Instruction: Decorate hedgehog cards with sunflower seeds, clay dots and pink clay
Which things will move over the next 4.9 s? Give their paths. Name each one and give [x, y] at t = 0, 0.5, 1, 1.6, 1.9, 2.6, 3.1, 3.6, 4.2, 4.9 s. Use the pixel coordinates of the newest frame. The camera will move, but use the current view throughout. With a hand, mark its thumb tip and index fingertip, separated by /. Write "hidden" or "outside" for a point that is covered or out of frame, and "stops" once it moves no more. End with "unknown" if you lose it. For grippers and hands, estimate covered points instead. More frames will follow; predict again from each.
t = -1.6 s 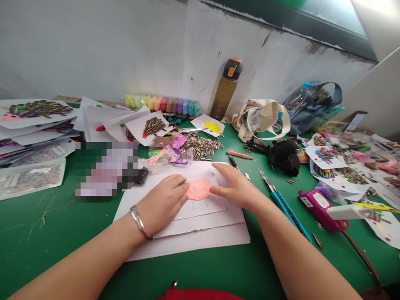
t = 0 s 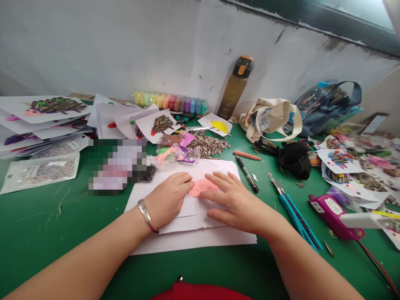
left hand: [183, 190]/[197, 188] [180, 190]/[196, 189] [178, 187]/[192, 186] [178, 187]/[193, 188] [178, 187]/[192, 188] [179, 189]/[197, 182] [180, 192]/[198, 180] [181, 191]/[198, 178] [199, 193]/[201, 180] [205, 196]/[203, 180]
right hand: [210, 213]/[200, 198] [208, 215]/[197, 198] [197, 217]/[191, 192] [194, 211]/[191, 185] [194, 210]/[192, 187] [210, 197]/[210, 174] [203, 201]/[202, 177] [204, 201]/[202, 177] [208, 202]/[209, 175] unknown

